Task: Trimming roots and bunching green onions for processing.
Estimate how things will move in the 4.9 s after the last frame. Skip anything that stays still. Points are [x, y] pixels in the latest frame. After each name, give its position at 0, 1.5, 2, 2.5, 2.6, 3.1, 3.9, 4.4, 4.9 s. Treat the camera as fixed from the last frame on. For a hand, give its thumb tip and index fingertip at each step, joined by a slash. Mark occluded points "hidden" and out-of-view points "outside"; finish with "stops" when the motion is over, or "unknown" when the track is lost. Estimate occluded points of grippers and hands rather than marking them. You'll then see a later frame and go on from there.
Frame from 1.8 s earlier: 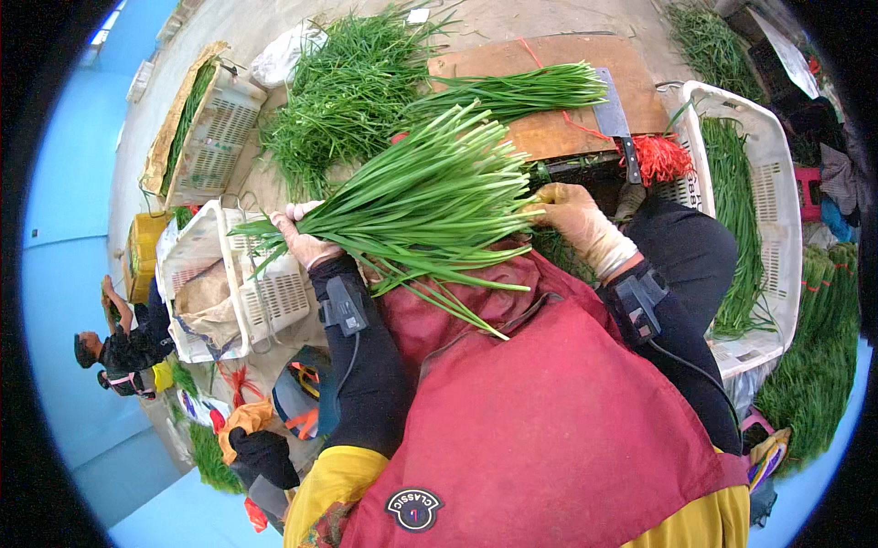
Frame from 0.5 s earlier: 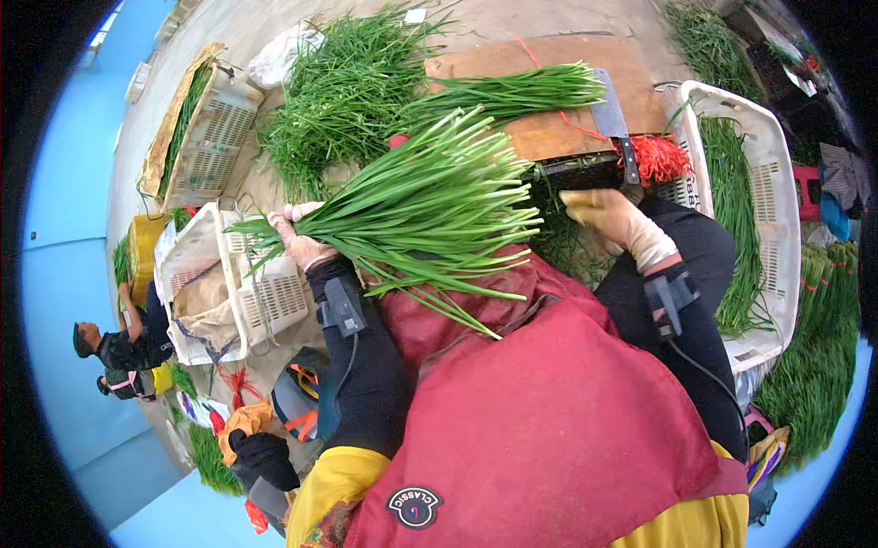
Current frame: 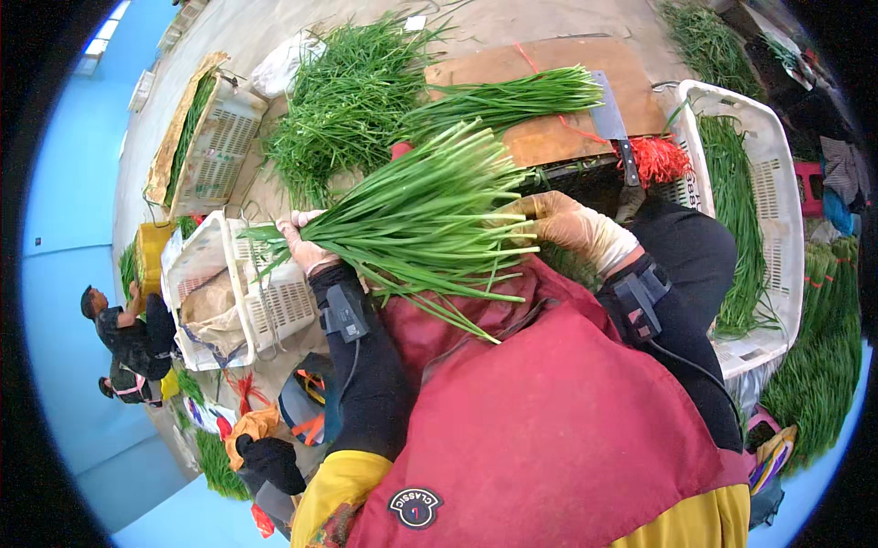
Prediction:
bunch of green onions: [412, 216] [396, 196] [431, 157] [576, 146] [511, 209] [426, 282] [407, 293] [411, 287] [411, 296]
left hand: [272, 220]/[291, 221] [205, 193]/[240, 197] [169, 130]/[227, 120] [265, 110]/[402, 100] [393, 303]/[399, 254] [363, 368]/[372, 357] [351, 376]/[371, 367] [353, 383]/[369, 377] [358, 396]/[378, 382]
right hand: [505, 226]/[490, 222] [524, 165]/[510, 152] [574, 159]/[559, 157] [631, 172]/[614, 170] [643, 170]/[625, 166] [562, 209]/[548, 204] [498, 190]/[509, 185] [533, 166]/[532, 154] [493, 168]/[489, 161]

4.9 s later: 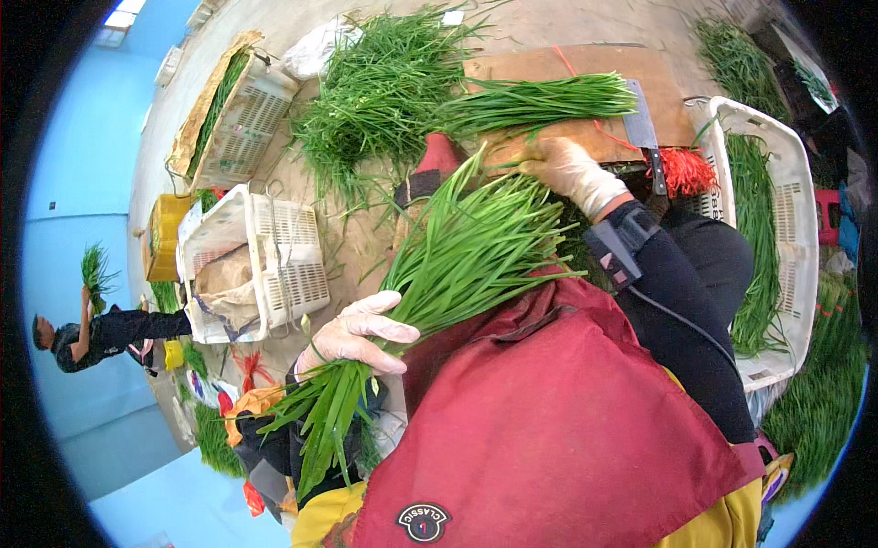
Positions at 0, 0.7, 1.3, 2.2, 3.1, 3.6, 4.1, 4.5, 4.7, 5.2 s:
bunch of green onions: [439, 281] [441, 276] [447, 258] [445, 265] stops
left hand: [376, 378]/[397, 367] [380, 370]/[402, 361] [358, 365]/[400, 354] [379, 356]/[396, 353] [383, 359]/[400, 348] [389, 362]/[397, 355] [395, 358]/[395, 354] [393, 351]/[397, 351] [379, 360]/[396, 349] [384, 354]/[394, 347]
right hand: [523, 164]/[520, 157] [500, 153]/[508, 156] [509, 148]/[491, 134] [618, 224]/[616, 197] [624, 183]/[629, 182] [554, 193]/[551, 193] [608, 177]/[611, 180] [530, 166]/[529, 169] [568, 154]/[566, 160] [557, 156]/[563, 161]

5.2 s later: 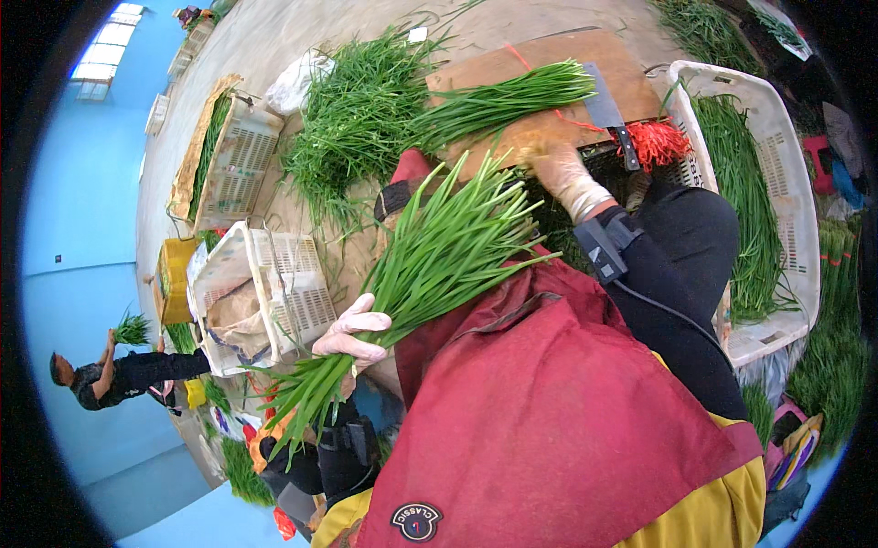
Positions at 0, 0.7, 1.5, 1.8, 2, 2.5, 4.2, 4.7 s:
left hand: [370, 356]/[379, 349] [365, 361]/[378, 348] [380, 354]/[384, 350] [377, 355]/[383, 352] [371, 355]/[383, 350] [377, 355]/[380, 352] [374, 350]/[375, 344] [347, 331]/[346, 322]
right hand: [523, 151]/[531, 156] [507, 173]/[505, 170] [494, 207]/[515, 186] [505, 201]/[512, 190] [547, 184]/[548, 183] [530, 194]/[521, 184] [540, 259]/[538, 254] [641, 202]/[640, 193]

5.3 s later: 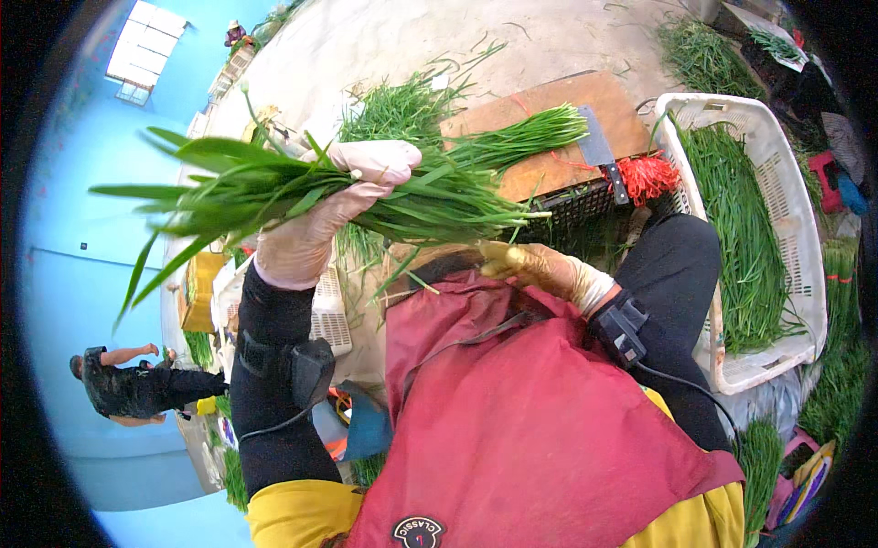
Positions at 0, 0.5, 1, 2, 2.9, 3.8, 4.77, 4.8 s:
bunch of green onions: [377, 195] [454, 295] [458, 299] [491, 253] [540, 231] [543, 227] [538, 234] [540, 227]
left hand: [377, 193]/[395, 174] [417, 400]/[442, 381] [342, 271]/[360, 249] [467, 200]/[475, 168] [532, 184]/[533, 185] [507, 151]/[511, 153] [365, 150]/[367, 142] [386, 156]/[389, 148]
right hand: [506, 248]/[478, 252] [523, 208]/[488, 210] [520, 204]/[497, 205] [511, 197]/[485, 182] [556, 189]/[528, 167] [557, 187]/[530, 167] [560, 195]/[520, 170] [562, 195]/[522, 169]

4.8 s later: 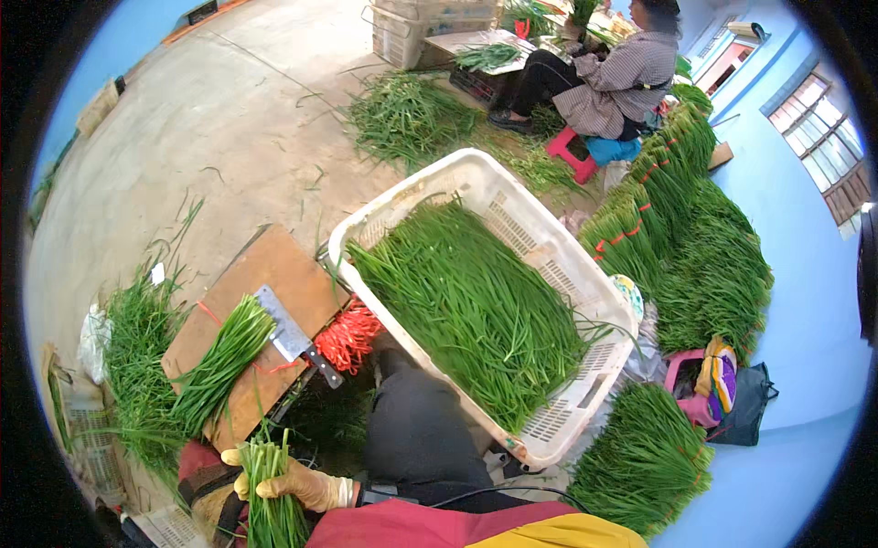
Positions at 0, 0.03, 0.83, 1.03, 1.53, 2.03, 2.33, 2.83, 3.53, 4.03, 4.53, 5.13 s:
bunch of green onions: [276, 514] [273, 508] [270, 530] [284, 546] [278, 517] [273, 508] [267, 502] [269, 523] [275, 518] [274, 520] [290, 524] [274, 526]
left hand: [125, 441]/[122, 429] [141, 446]/[139, 433] [291, 419]/[288, 373] [305, 460]/[297, 451] [240, 432]/[264, 381] [255, 491]/[293, 478] [244, 483]/[290, 460] [256, 488]/[293, 477] [277, 505]/[291, 474] [278, 514]/[294, 481] [298, 515]/[308, 481] [268, 508]/[299, 480]
right hand: [267, 481]/[231, 446] [268, 479]/[232, 445] [267, 480]/[239, 461] [267, 494]/[249, 490] [268, 469]/[246, 450] [255, 458]/[246, 413] [266, 426]/[260, 382] [268, 454]/[248, 442] [289, 401]/[288, 402] [309, 412]/[308, 419] [263, 433]/[250, 425] [285, 383]/[264, 364]

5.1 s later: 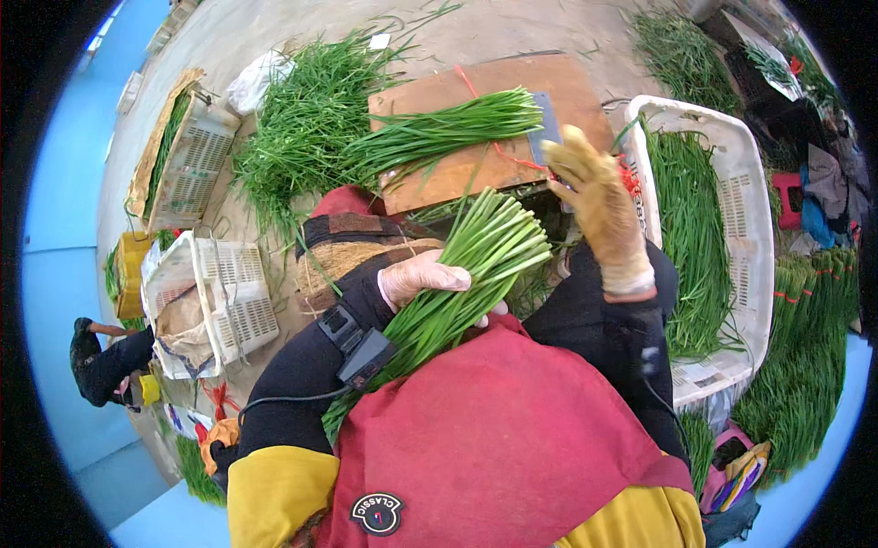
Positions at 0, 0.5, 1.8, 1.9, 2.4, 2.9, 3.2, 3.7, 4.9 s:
bunch of green onions: [442, 301] [457, 316] [616, 249] [614, 253] [604, 269] [600, 278] [591, 266] [649, 211] [616, 238]
left hand: [470, 277]/[506, 270] [499, 285]/[522, 290] [494, 280]/[492, 274] [491, 282]/[493, 277] [473, 291]/[501, 281] [562, 277]/[553, 286] [516, 265]/[510, 273] [401, 250]/[400, 245] [489, 288]/[474, 291]
right hand: [604, 168]/[564, 143] [539, 237]/[514, 188] [799, 256]/[794, 213] [794, 261]/[792, 219] [748, 257]/[751, 219] [713, 248]/[715, 205] [709, 230]/[712, 196] [790, 264]/[782, 248] [767, 253]/[758, 240]

